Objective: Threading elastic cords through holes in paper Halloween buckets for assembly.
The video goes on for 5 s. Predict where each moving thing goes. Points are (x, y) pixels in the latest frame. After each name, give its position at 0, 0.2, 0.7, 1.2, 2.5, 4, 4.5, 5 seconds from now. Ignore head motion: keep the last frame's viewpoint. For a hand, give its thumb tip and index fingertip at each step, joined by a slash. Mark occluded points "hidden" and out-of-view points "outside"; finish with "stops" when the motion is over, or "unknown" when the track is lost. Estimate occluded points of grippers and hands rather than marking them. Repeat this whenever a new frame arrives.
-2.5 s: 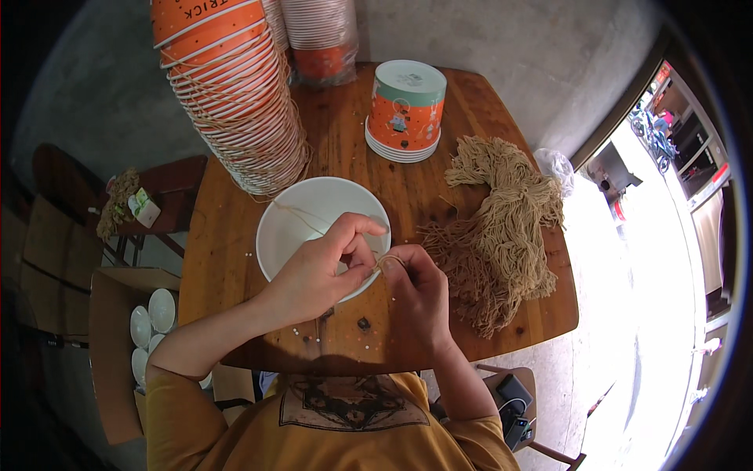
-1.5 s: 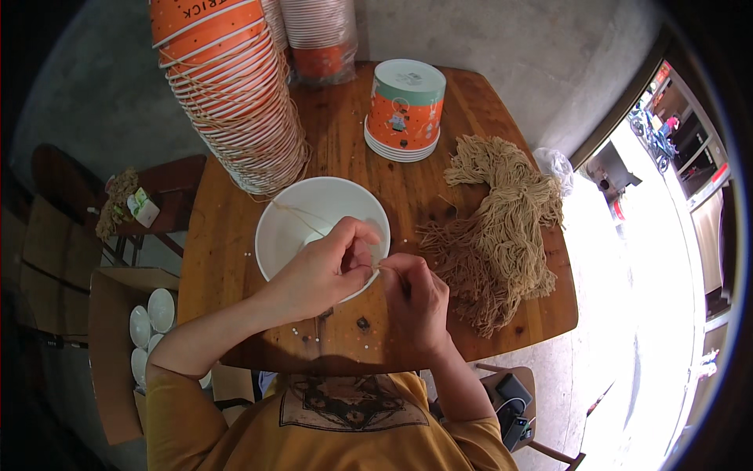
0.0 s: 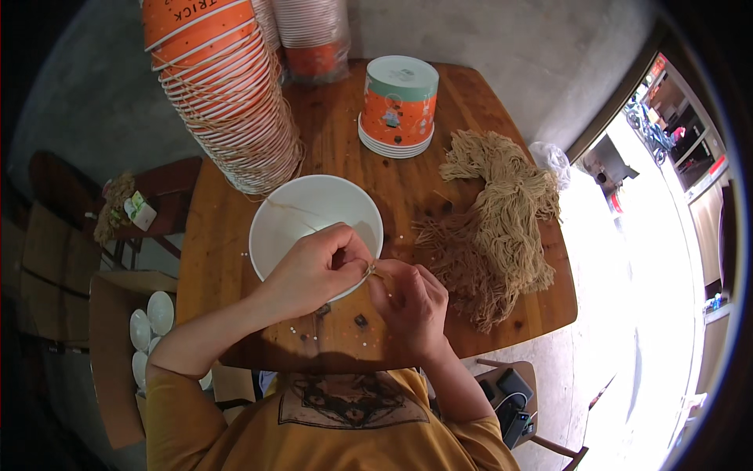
orange Halloween paper bucket: (316, 235) (313, 235) (315, 231) (361, 248) (331, 244) (191, 4) stops
orange Halloween paper bucket: (399, 101) (399, 101) (399, 101) (399, 101) (399, 101) (390, 86) (402, 82) (416, 56)
tan elastic cord: (311, 224) (308, 223) (309, 222) (346, 271) (347, 213) hidden hidden hidden
left hand: (361, 267)/(355, 264) (361, 269)/(356, 269) (355, 275)/(344, 265) (307, 304)/(314, 296) (277, 271)/(274, 260) (278, 271)/(284, 267) (337, 222)/(342, 208) (355, 153)/(351, 138)
right hand: (376, 280)/(384, 272) (374, 277)/(382, 274) (385, 289)/(390, 276) (340, 256)/(337, 248) (369, 276)/(365, 250) (380, 74)/(392, 50) (396, 62)/(405, 55) (436, 37)/(443, 29)

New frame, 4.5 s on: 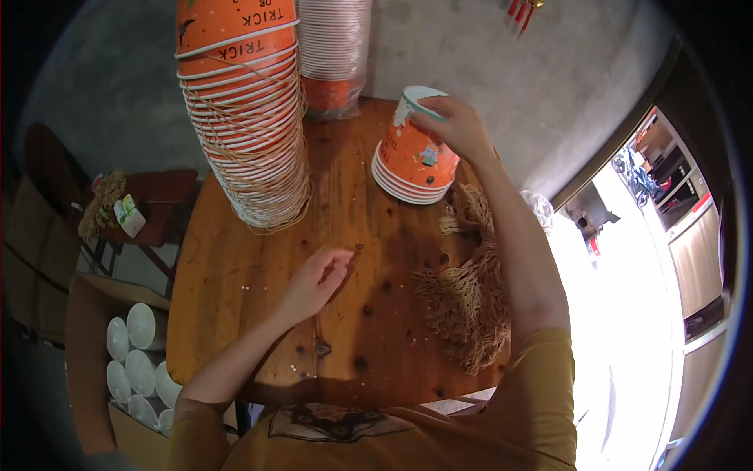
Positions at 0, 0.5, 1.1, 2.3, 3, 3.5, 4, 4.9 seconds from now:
orange Halloween paper bucket: (421, 139) (439, 116) (466, 143) (364, 229) (365, 241) (340, 248) stops
left hand: (343, 267)/(349, 253) (363, 200)/(360, 183) (390, 141)/(399, 124) (308, 231)/(326, 215) (307, 231)/(321, 219) (332, 300)/(339, 290) (403, 310)/(407, 263) (332, 349)/(331, 351)
right hand: (418, 118)/(424, 109) (460, 100)/(465, 90) (490, 198)/(518, 152) (406, 284)/(401, 284) (383, 304)/(382, 294) (464, 267)/(462, 261) (441, 293)/(437, 273) (410, 345)/(409, 337)

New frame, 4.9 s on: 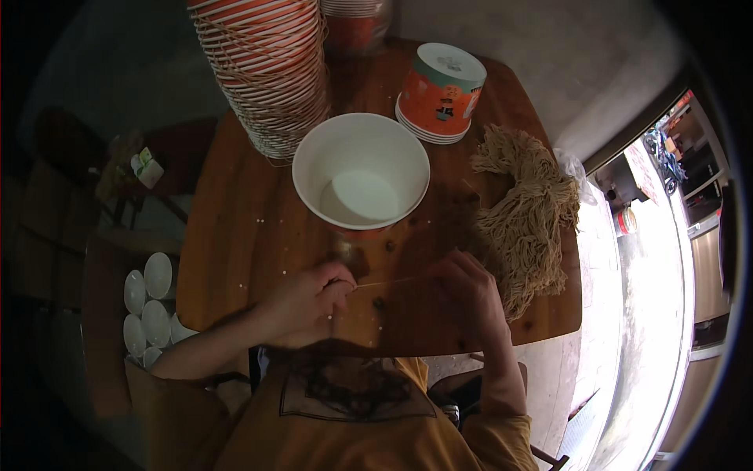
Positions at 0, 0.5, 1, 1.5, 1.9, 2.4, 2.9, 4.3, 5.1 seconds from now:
orange Halloween paper bucket: (361, 174) (361, 174) (361, 174) (361, 174) (361, 174) (355, 186) (356, 188) (335, 192) (336, 206)
tan elastic cord: (394, 281) (421, 285) (424, 280) (432, 278) (400, 258) (395, 226) (388, 212) (403, 217) (404, 235)
left hand: (348, 289)/(347, 291) (341, 284)/(340, 274) (345, 283)/(335, 276) (351, 284)/(339, 277) (343, 252)/(343, 239) (360, 218)/(373, 198) (360, 217)/(381, 196) (390, 217)/(389, 209) (393, 230)/(392, 228)
right hand: (434, 288)/(433, 278) (346, 289)/(357, 270) (357, 282)/(360, 284) (363, 281)/(364, 283) (384, 263)/(387, 264) (387, 229)/(403, 227) (384, 218)/(401, 214) (400, 225)/(403, 219) (410, 241)/(414, 221)

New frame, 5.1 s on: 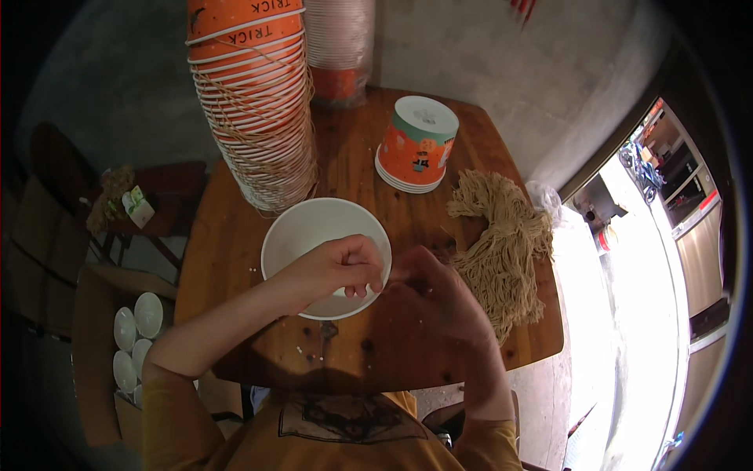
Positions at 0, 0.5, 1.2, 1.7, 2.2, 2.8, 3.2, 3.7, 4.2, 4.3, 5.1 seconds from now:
tan elastic cord: (388, 280) (398, 288) (373, 290) (388, 276) (388, 278) (391, 276) (384, 280) (387, 277) (391, 272) (396, 274) (398, 282)
left hand: (378, 277)/(377, 275) (387, 277)/(387, 282) (387, 276)/(390, 268) (383, 283)/(386, 261) (385, 285)/(389, 255) (382, 286)/(376, 277) (374, 277)/(369, 270) (377, 280)/(376, 265) (381, 278)/(380, 255) (383, 277)/(381, 255) (387, 277)/(385, 261)
right hand: (394, 286)/(397, 268) (407, 261)/(405, 248) (374, 300)/(382, 295) (391, 288)/(397, 271) (395, 283)/(400, 274) (393, 282)/(403, 276) (386, 287)/(395, 285) (389, 284)/(399, 280) (393, 279)/(397, 272) (395, 280)/(402, 266) (399, 285)/(406, 278)

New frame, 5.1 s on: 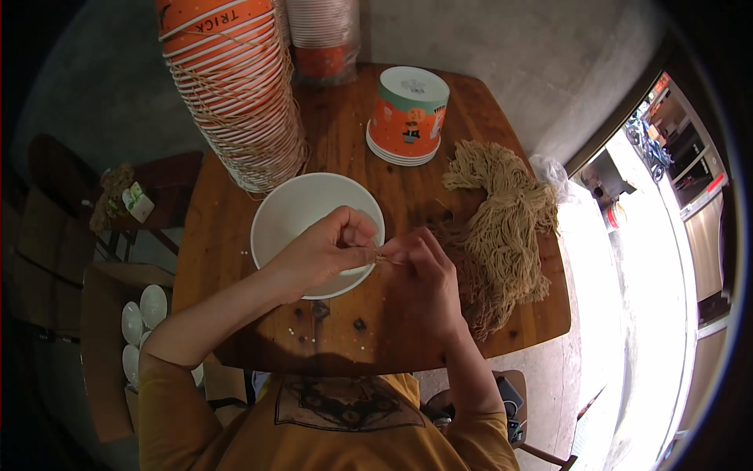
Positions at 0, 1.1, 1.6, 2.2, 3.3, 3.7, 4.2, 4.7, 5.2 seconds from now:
orange Halloween paper bucket: (318, 234) (314, 233) (315, 233) (319, 230) (325, 228) (327, 228) (323, 225) (322, 226) (344, 229)
tan elastic cord: (384, 258) (371, 264) (373, 264) (368, 269) (373, 268) (372, 267) (372, 269) (363, 274) (353, 249)
left hand: (372, 253)/(371, 237) (354, 258)/(357, 260) (364, 268)/(356, 264) (362, 272)/(352, 265) (361, 257)/(354, 260) (363, 259)/(353, 261) (359, 261)/(354, 260) (358, 263)/(355, 258) (319, 287)/(317, 276)
right hand: (385, 261)/(391, 253) (383, 270)/(386, 268) (383, 270)/(386, 267) (379, 273)/(385, 269) (377, 279)/(386, 269) (379, 273)/(387, 269) (369, 279)/(381, 268) (365, 287)/(369, 277) (362, 253)/(367, 245)

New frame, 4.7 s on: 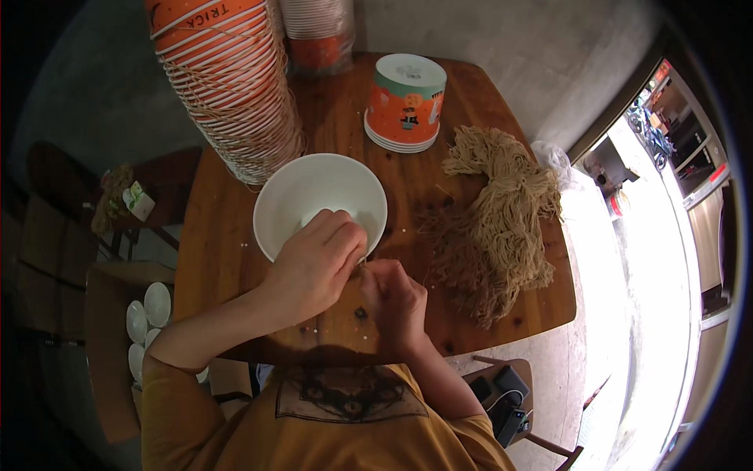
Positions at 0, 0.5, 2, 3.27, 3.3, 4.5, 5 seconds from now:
orange Halloween paper bucket: (320, 213) (342, 216) (333, 210) (336, 209) (340, 211) (311, 222) (316, 219)
tan elastic cord: (362, 261) (352, 236) (321, 222) (416, 235) (418, 236) (370, 196) (311, 201)
left hand: (357, 250)/(354, 244) (318, 276)/(316, 265) (316, 239)/(308, 243) (304, 271)/(309, 261) (302, 271)/(308, 261) (369, 247)/(366, 249) (384, 232)/(380, 225)
right hand: (365, 275)/(369, 264) (361, 239)/(365, 231) (327, 215)/(338, 217) (338, 209)/(343, 203) (340, 208)/(346, 203) (440, 169)/(421, 166) (391, 240)/(387, 225)

